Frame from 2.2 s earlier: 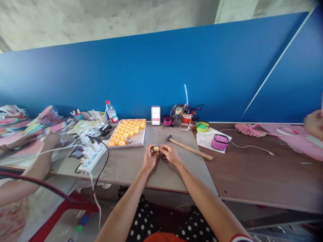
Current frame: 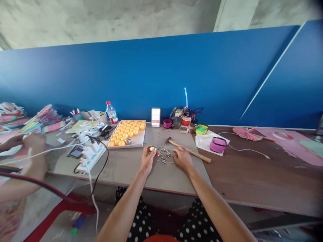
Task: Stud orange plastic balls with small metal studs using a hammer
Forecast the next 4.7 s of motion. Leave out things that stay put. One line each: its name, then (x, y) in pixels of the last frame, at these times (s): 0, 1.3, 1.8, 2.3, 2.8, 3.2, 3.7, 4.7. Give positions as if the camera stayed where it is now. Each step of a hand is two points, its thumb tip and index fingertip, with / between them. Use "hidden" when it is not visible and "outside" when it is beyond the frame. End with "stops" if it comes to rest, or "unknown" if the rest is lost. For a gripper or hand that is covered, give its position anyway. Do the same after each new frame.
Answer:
left hand: (156, 149)/(152, 147) (157, 151)/(154, 145) (159, 154)/(156, 147) stops
right hand: (174, 153)/(173, 151) (163, 148)/(163, 146) (162, 150)/(161, 150) stops

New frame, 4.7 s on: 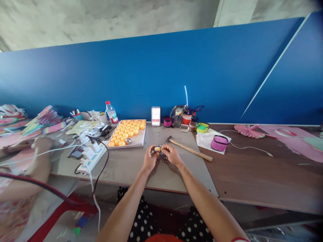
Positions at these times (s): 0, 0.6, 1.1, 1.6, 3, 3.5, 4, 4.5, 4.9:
right hand: (163, 150)/(162, 151) (162, 150)/(162, 151) (162, 151)/(162, 151) (162, 151)/(163, 151) (170, 149)/(167, 149) (171, 148)/(169, 149) (170, 143)/(169, 143) (167, 146)/(165, 144) (163, 150)/(162, 149)

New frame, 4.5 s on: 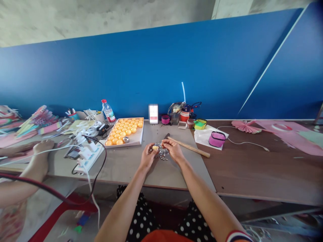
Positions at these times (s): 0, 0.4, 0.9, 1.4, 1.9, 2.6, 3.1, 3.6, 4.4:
hammer with wooden handle: (186, 145) (186, 145) (186, 145) (186, 145) (186, 145) (186, 145) (186, 146) (183, 139) (174, 147)
right hand: (164, 144)/(163, 142) (161, 148)/(159, 147) (160, 149)/(160, 148) (160, 149)/(160, 149) (160, 150)/(161, 149) (159, 148)/(161, 148) (184, 144)/(184, 140) (183, 141)/(182, 140) (175, 146)/(176, 149)

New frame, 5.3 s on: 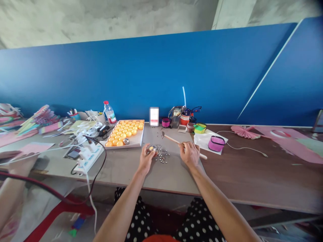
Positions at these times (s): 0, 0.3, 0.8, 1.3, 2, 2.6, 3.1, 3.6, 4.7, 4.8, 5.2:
left hand: (154, 150)/(150, 144) (155, 150)/(153, 146) (155, 150)/(152, 145) (157, 152)/(155, 145) (158, 153)/(154, 146) (159, 154)/(155, 147) stops
right hand: (180, 146)/(182, 145) (181, 146)/(184, 146) (180, 147)/(181, 146) (170, 153)/(169, 155) (160, 149)/(159, 149) (160, 150)/(159, 151) (160, 151)/(158, 152) (159, 152)/(157, 153) (159, 152)/(159, 153) stops

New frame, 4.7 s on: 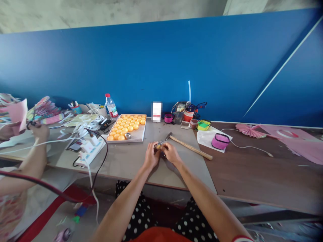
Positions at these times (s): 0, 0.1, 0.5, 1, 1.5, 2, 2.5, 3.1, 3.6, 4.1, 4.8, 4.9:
orange plastic ball with metal studs: (157, 147) (158, 147) (158, 147) (154, 146) stops
hammer with wooden handle: (189, 147) (189, 147) (189, 147) (189, 147) (189, 146) (178, 147) (180, 145) (189, 143) (190, 146) stops
left hand: (160, 150)/(159, 144) (159, 150)/(159, 144) (160, 151)/(159, 144) (155, 145)/(156, 142) (156, 145)/(155, 142) (156, 146)/(153, 141) (157, 146)/(153, 141) (153, 143)/(152, 142) (154, 144)/(153, 142) (155, 145)/(154, 142) stops
right hand: (161, 147)/(161, 149) (161, 147)/(162, 149) (162, 146)/(162, 147) (179, 137)/(178, 137) (185, 146)/(185, 145) (178, 146)/(177, 147) (179, 146)/(178, 146) (185, 141)/(187, 141) (186, 144)/(188, 144) (172, 151)/(169, 150) (178, 146)/(173, 145) (177, 145)/(173, 145)

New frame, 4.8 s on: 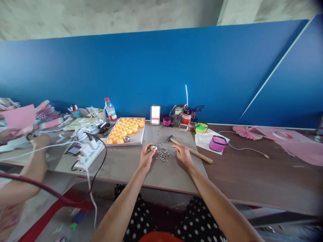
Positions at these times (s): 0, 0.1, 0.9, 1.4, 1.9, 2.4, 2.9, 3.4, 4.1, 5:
right hand: (176, 148)/(172, 147) (175, 148)/(171, 147) (163, 146)/(162, 146) (161, 149)/(160, 149) (161, 151)/(160, 151) (161, 151)/(160, 151) (161, 150)/(160, 151) (161, 151)/(160, 152) (160, 150)/(160, 150) (177, 143)/(176, 142)

